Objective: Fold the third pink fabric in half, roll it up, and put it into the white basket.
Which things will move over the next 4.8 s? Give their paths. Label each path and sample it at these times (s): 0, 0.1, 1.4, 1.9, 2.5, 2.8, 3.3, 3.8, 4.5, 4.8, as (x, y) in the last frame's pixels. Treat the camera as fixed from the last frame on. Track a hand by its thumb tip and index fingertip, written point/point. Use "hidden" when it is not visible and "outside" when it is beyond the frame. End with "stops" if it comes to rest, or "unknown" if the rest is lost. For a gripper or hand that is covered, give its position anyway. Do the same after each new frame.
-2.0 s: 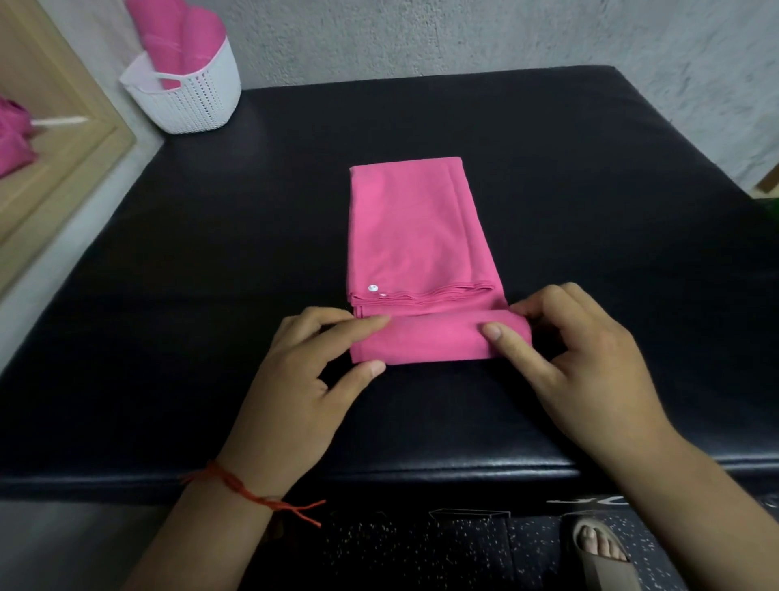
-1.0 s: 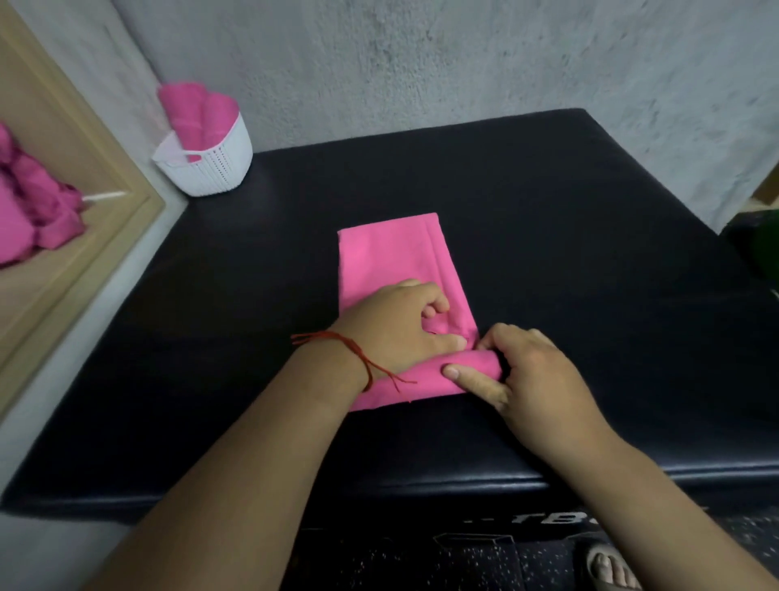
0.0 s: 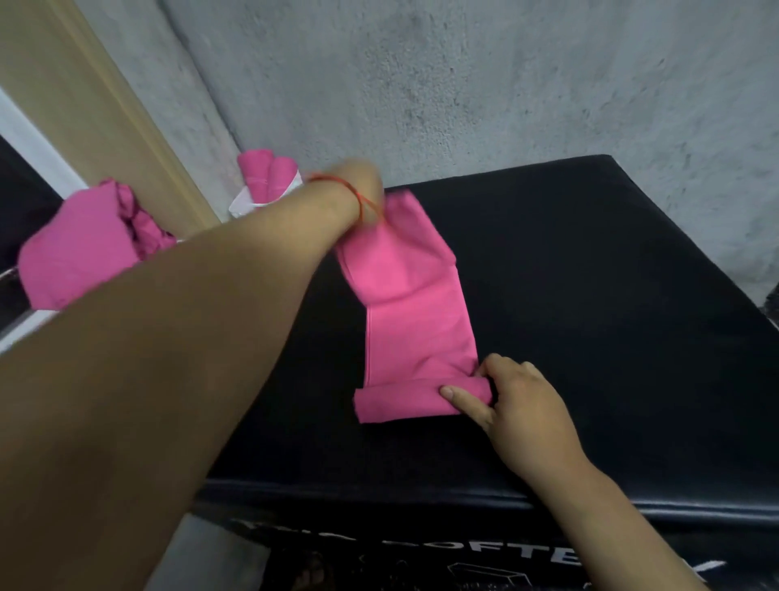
pink fabric with elastic loop: (414, 314) (412, 281) (403, 320) (403, 319) (400, 324) (400, 322) (399, 317) (403, 323) (405, 322) (403, 315)
left hand: (369, 211)/(377, 206) (357, 154)/(365, 141) (388, 416)/(388, 379) (382, 416)/(376, 382) (370, 397)/(376, 388) (373, 400)/(376, 384) (373, 401)/(375, 372) (368, 373)/(364, 369) (373, 409)/(379, 375) (375, 384)/(378, 349)
right hand: (445, 393)/(477, 389) (445, 391)/(477, 389) (443, 382)/(476, 392) (444, 357)/(482, 392) (440, 386)/(458, 384) (438, 372)/(462, 383) (443, 386)/(454, 363) (449, 368)/(459, 374) (450, 378)/(461, 370) (436, 386)/(458, 353)

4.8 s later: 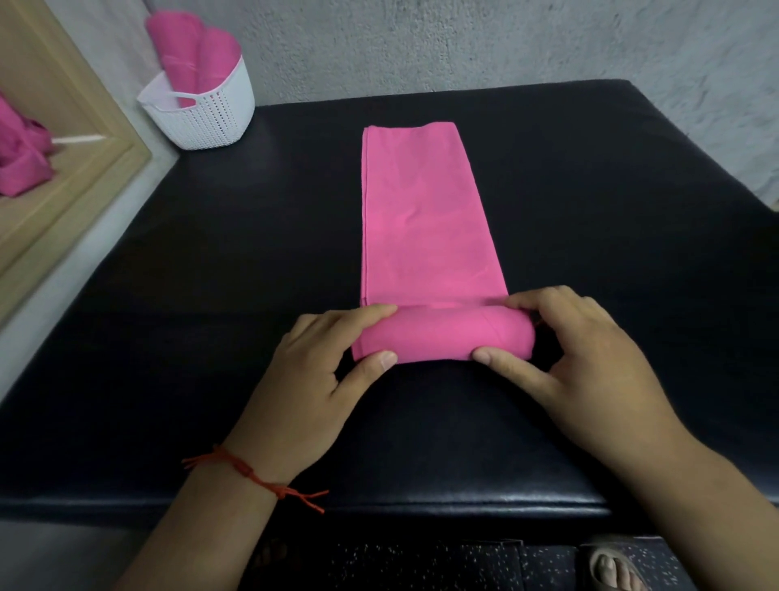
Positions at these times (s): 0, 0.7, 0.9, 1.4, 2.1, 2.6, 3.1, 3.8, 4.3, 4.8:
pink fabric with elastic loop: (431, 258) (435, 274) (434, 273) (437, 272) (442, 281) (441, 273) (442, 305) (439, 304) (440, 299) (443, 321)
left hand: (390, 357)/(390, 307) (380, 371)/(387, 338) (380, 378)/(386, 335) (381, 342)/(378, 319) (387, 385)/(395, 343) (392, 351)/(388, 306) (383, 330)/(375, 366) (402, 398)/(402, 345) (410, 387)/(397, 316) (374, 321)/(379, 349)
right hand: (483, 361)/(504, 314) (508, 311)/(525, 354) (510, 317)/(501, 326) (498, 354)/(504, 316) (510, 327)/(519, 321) (492, 350)/(508, 299) (524, 324)/(526, 351) (525, 320)/(528, 322) (494, 352)/(508, 308) (526, 312)/(535, 373)

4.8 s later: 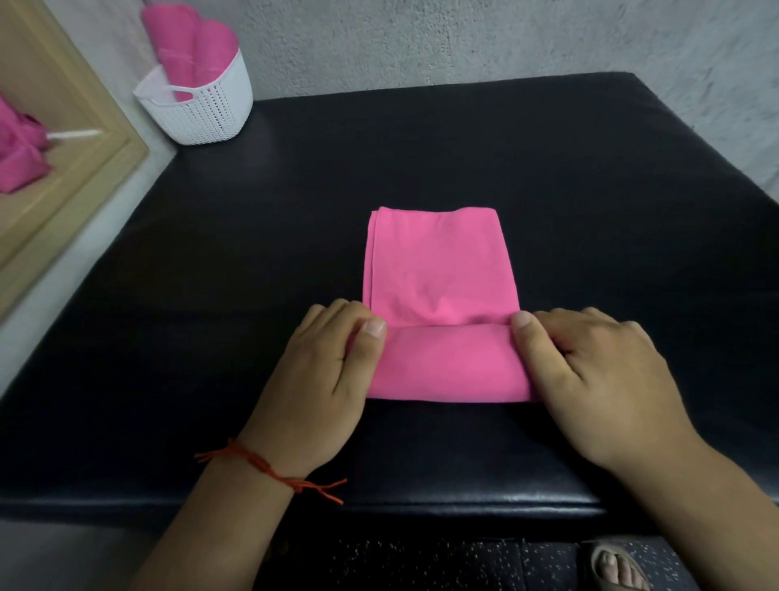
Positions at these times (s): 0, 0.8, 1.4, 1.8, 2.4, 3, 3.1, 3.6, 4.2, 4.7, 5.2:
pink fabric with elastic loop: (444, 319) (438, 312) (448, 331) (446, 326) (452, 349) (454, 343) (453, 344) (459, 341) (460, 360) stops
left hand: (374, 319)/(379, 347) (398, 366)/(394, 317) (393, 369)/(394, 342) (412, 371)/(409, 317) (410, 334)/(408, 328) (423, 363)/(423, 331) (420, 395)/(420, 337) (412, 342)/(407, 322) (431, 416)/(438, 334) (447, 381)/(442, 324) (439, 416)/(433, 318)
right hand: (528, 310)/(537, 371) (487, 352)/(492, 310) (506, 316)/(510, 351) (528, 304)/(516, 345) (535, 315)/(490, 322) (538, 299)/(519, 308) (532, 300)/(524, 317) (490, 368)/(508, 327) (504, 321)/(524, 361) (475, 407)/(492, 336) (482, 426)/(504, 353)

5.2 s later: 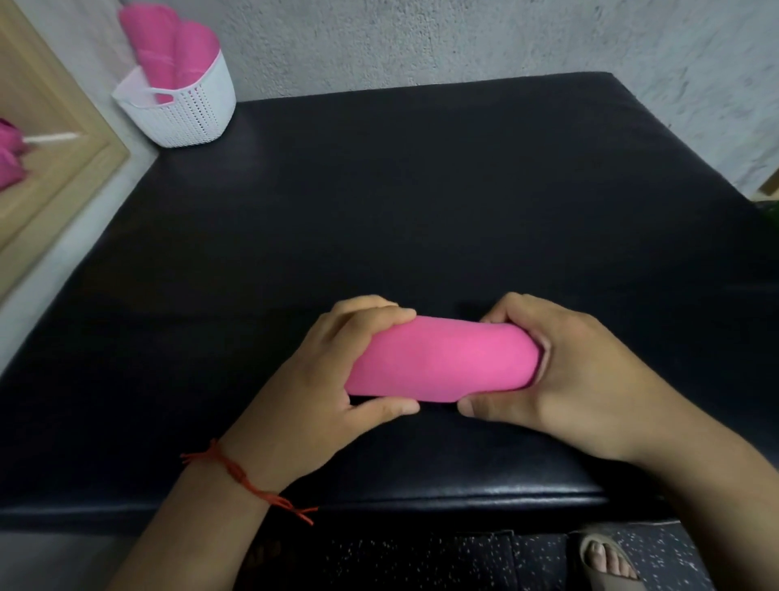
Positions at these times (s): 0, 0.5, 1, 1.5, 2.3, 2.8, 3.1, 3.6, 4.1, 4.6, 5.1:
pink fabric with elastic loop: (443, 359) (434, 351) (452, 359) (460, 358) (465, 332) (477, 320) (481, 326) (483, 324) (501, 331) (498, 335) (486, 339)
left hand: (421, 413)/(414, 316) (439, 388)/(411, 312) (437, 393)/(402, 322) (452, 414)/(440, 331) (477, 363)/(476, 285) (503, 350)/(445, 236) (485, 334)/(455, 248) (404, 299)/(455, 287) (487, 348)/(484, 277) (451, 335)/(462, 278) (500, 355)/(454, 272)
right hand: (462, 421)/(483, 349) (443, 401)/(449, 311) (477, 409)/(470, 308) (502, 327)/(496, 295) (490, 296)/(463, 272) (501, 292)/(455, 283) (500, 289)/(457, 284) (533, 271)/(478, 277) (513, 275)/(465, 291) (506, 292)/(468, 290) (501, 292)/(459, 294)

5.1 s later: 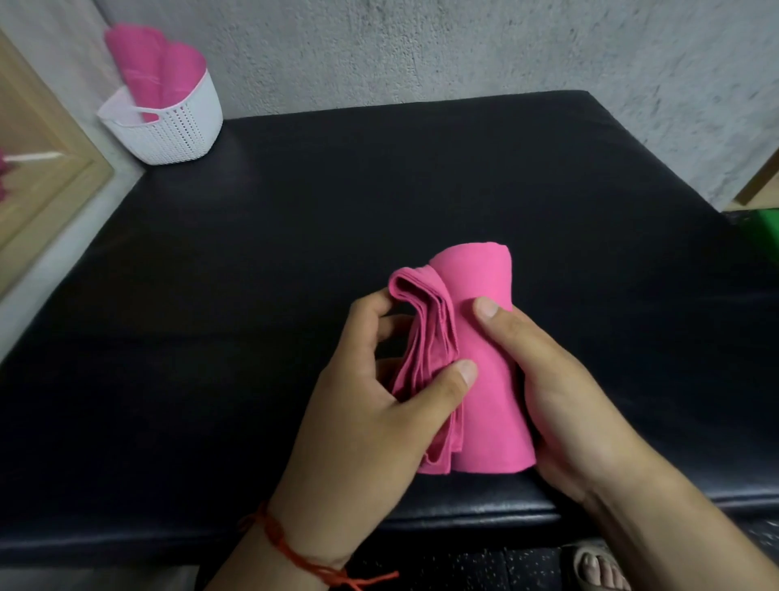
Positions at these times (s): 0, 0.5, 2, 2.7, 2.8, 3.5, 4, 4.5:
pink fabric with elastic loop: (467, 357) (469, 360) (457, 367) (491, 355) (497, 359) (450, 344) (466, 352) (485, 347)
left hand: (480, 374)/(434, 291) (470, 370)/(438, 295) (406, 343)/(408, 301) (377, 289)/(401, 307) (358, 282)/(401, 306) (388, 317)/(425, 301) (456, 298)/(426, 295) (403, 322)/(446, 322)
right hand: (482, 310)/(442, 311) (452, 340)/(447, 308) (431, 378)/(446, 311) (484, 356)/(473, 297) (508, 339)/(472, 303) (432, 338)/(469, 233) (457, 348)/(451, 253) (455, 376)/(458, 302)

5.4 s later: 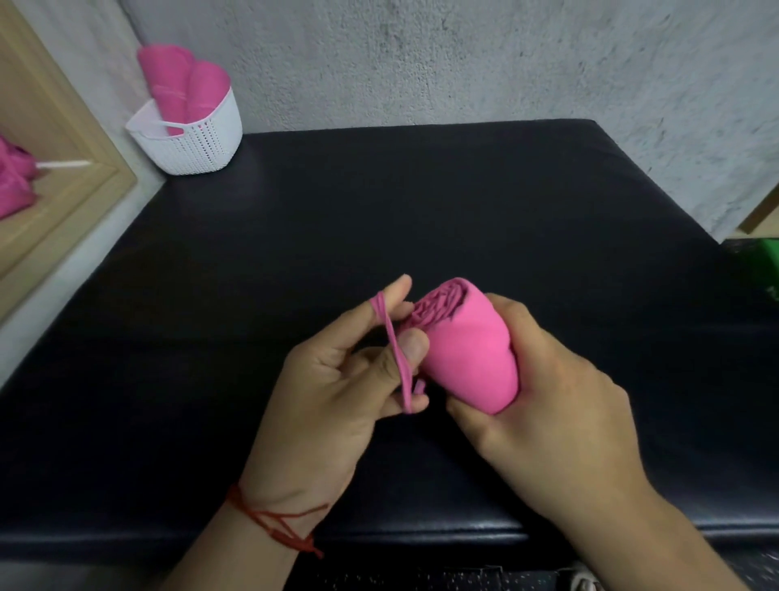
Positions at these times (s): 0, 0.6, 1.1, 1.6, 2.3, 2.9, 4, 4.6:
pink fabric with elastic loop: (472, 359) (426, 416) (439, 410) (449, 410) (480, 422) (443, 398) (414, 385) (409, 369)
left hand: (426, 353)/(415, 289) (432, 395)/(448, 360) (441, 403)/(451, 344) (452, 401)/(441, 349) (467, 443)/(461, 402) (416, 369)/(402, 323) (347, 352)/(367, 359) (382, 439)/(360, 350)
right hand: (432, 399)/(459, 299) (425, 456)/(418, 394) (431, 361)/(417, 372) (471, 352)/(458, 373) (497, 340)/(511, 362) (446, 380)/(443, 360) (390, 429)/(422, 417) (398, 399)/(419, 395)

